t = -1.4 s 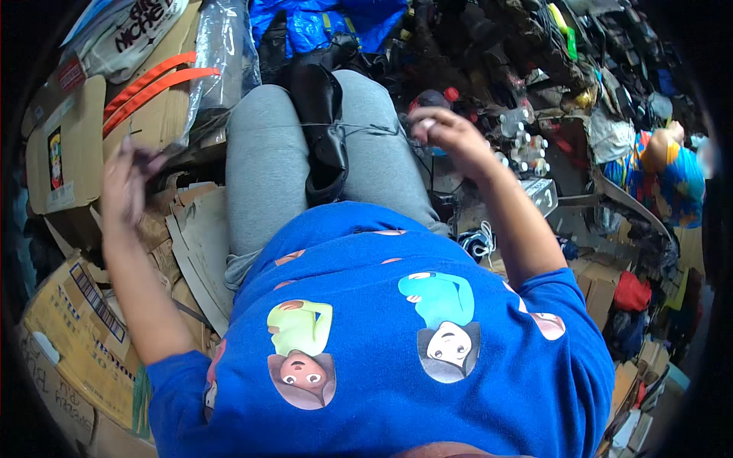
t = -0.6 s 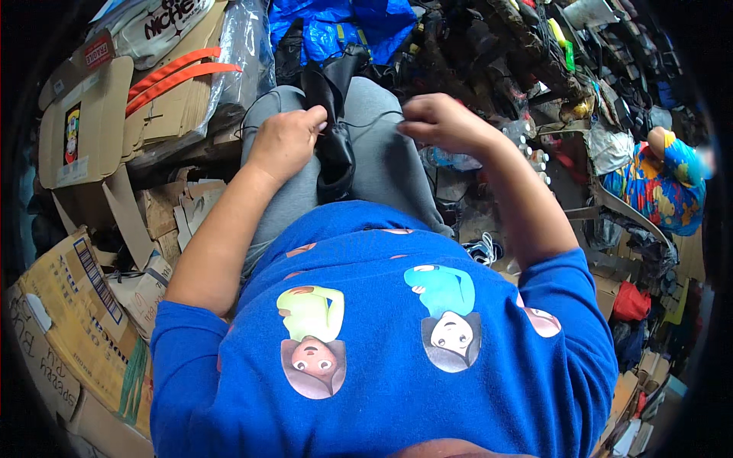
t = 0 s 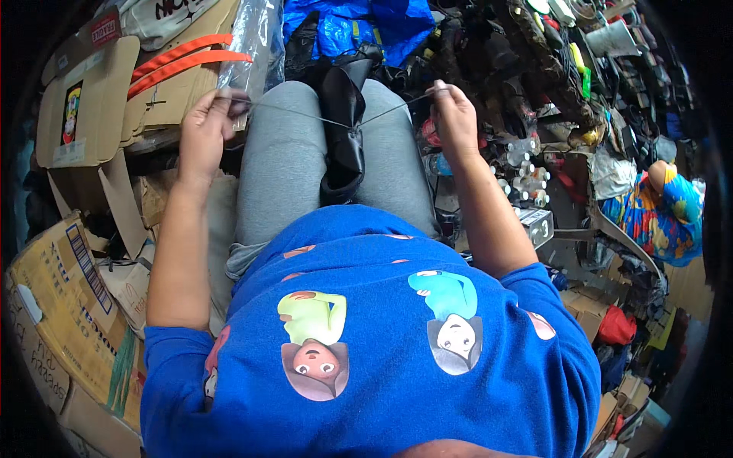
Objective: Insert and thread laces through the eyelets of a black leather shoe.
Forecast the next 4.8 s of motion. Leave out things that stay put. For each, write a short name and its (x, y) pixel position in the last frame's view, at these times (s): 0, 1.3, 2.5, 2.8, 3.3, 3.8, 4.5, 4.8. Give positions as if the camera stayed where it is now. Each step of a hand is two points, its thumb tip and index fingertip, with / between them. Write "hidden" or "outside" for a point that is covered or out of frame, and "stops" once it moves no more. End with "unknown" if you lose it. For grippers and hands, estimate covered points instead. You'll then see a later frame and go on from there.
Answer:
thin black lace: (353, 127) (375, 131) (359, 139) (371, 123) (379, 135) (374, 134) (354, 123) (341, 126)
left hand: (239, 96)/(250, 100) (351, 169)/(337, 140) (349, 119)/(343, 103) (348, 119)/(347, 104) (365, 112)/(376, 86) (361, 109)/(363, 80) (332, 130)/(335, 116) (265, 107)/(264, 96)
right hand: (428, 85)/(421, 94) (373, 76)/(390, 81) (374, 144)/(387, 141) (370, 133)/(388, 130) (407, 121)/(397, 109) (392, 136)/(387, 128) (359, 125)/(368, 111) (370, 129)/(385, 121)

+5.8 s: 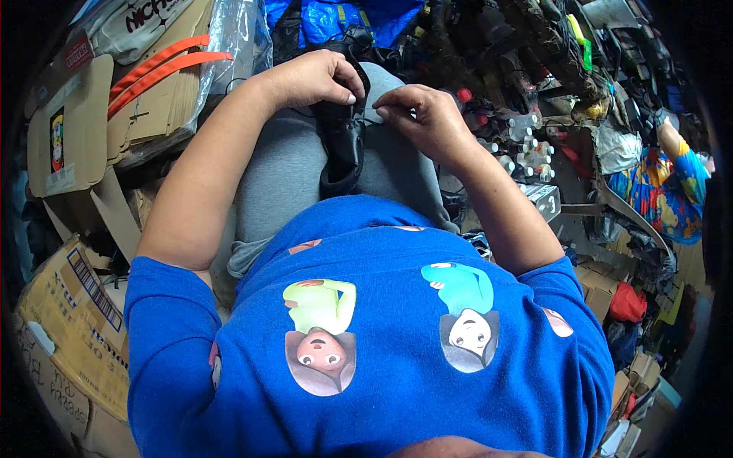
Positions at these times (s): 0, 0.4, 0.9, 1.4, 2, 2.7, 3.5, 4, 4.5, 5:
thin black lace: (366, 120) (364, 117) (360, 115) (362, 113) (362, 113) (368, 112) (330, 111) (350, 112) (353, 114) (356, 117)
left hand: (352, 104)/(357, 98) (347, 104)/(362, 102) (350, 103)/(363, 100) (343, 113)/(366, 102) (353, 106)/(367, 104) (348, 113)/(371, 100) (236, 102)/(241, 91) (312, 119)/(325, 109) (320, 118)/(333, 110) (331, 132)/(338, 120)
right hand: (384, 114)/(381, 106) (378, 119)/(379, 113) (376, 115)/(374, 108) (384, 116)/(375, 108) (382, 117)/(373, 108) (393, 117)/(378, 109) (386, 131)/(367, 118) (404, 125)/(373, 114) (394, 115)/(372, 109) (388, 121)/(370, 111)

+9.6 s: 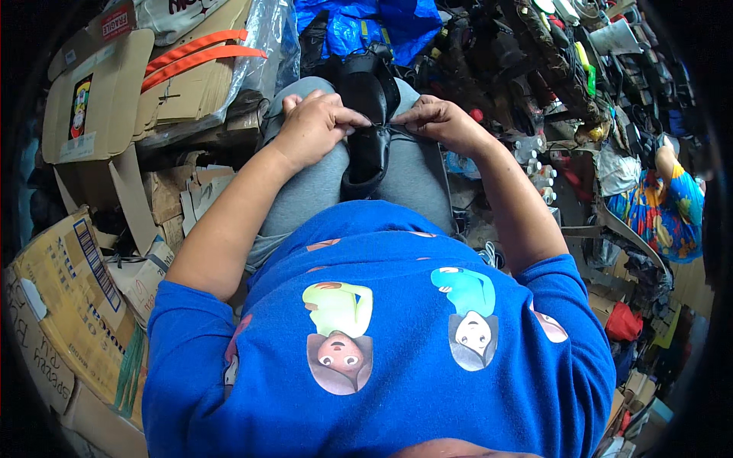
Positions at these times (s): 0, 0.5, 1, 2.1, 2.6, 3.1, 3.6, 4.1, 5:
left hand: (346, 131)/(363, 123) (352, 126)/(366, 119) (354, 134)/(366, 120) (341, 128)/(345, 117) (356, 91)/(359, 82) (355, 132)/(356, 119) (353, 127)/(350, 121) (358, 125)/(357, 122) (219, 157)/(226, 147)
right hand: (410, 131)/(394, 122) (409, 131)/(392, 120) (411, 132)/(392, 119) (406, 133)/(390, 121) (405, 133)/(390, 120) (394, 131)/(384, 116) (389, 124)/(388, 118) (429, 127)/(432, 127) (462, 121)/(467, 120)

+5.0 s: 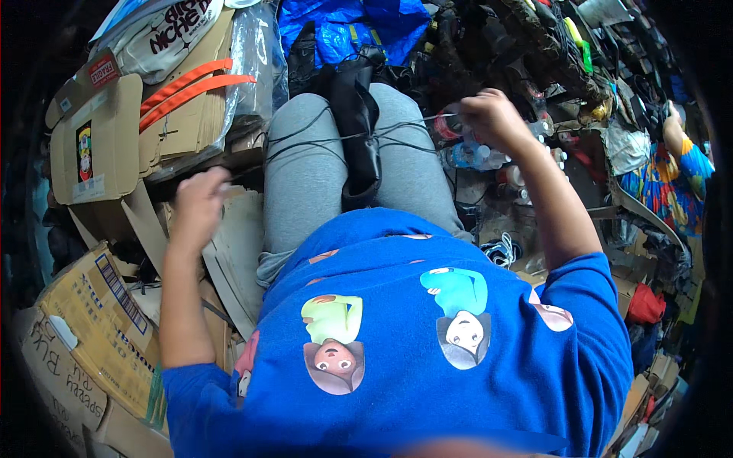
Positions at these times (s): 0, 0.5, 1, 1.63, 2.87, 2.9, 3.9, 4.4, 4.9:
thin black lace: (369, 136) (361, 146) (367, 130) (356, 133) (388, 128) (390, 128) (383, 134) stops
left hand: (224, 185)/(229, 175) (266, 151)/(265, 158) (83, 182)/(79, 170) (233, 141)/(225, 157) (356, 136)/(343, 127) (360, 135)/(349, 126) (374, 132)/(377, 125) (368, 138)/(383, 130) (363, 137)/(383, 130)
right hand: (457, 119)/(462, 117) (427, 102)/(422, 109) (559, 184)/(561, 173) (434, 123)/(440, 126) (449, 124)/(447, 119) (444, 123)/(441, 118) (400, 139)/(395, 131) (403, 146)/(393, 140) (404, 144)/(395, 144)

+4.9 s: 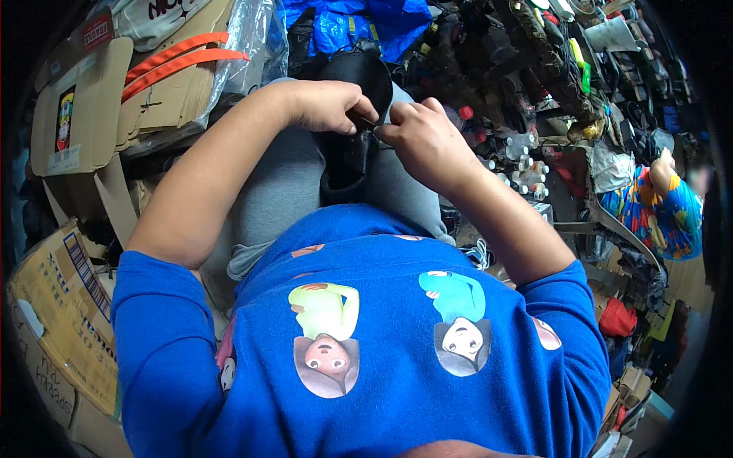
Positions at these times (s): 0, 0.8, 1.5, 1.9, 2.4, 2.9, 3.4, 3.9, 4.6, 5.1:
black leather shoe: (349, 137) (353, 128) (353, 128) (353, 128) (359, 129) (372, 143) (359, 124) (362, 134) (355, 131) (355, 132)
thin black lace: (371, 127) (378, 127) (366, 123) (364, 127) (374, 131) (374, 131) (374, 131) (391, 139) (382, 133) (380, 132)
left hand: (353, 128)/(373, 123) (337, 107)/(338, 88) (258, 56)/(272, 78) (214, 129)/(216, 120) (362, 180)/(351, 125) (362, 198)/(374, 157) (366, 169)/(361, 131) (389, 112)/(382, 83) (369, 112)/(374, 105) (370, 113)/(379, 111)
right hand: (395, 139)/(386, 138) (398, 120)/(391, 118) (457, 86)/(450, 108) (459, 140)/(455, 135) (367, 87)/(373, 72) (406, 137)/(413, 131) (380, 111)/(399, 100) (408, 147)/(422, 146) (404, 135)/(393, 126) (401, 143)/(390, 132)

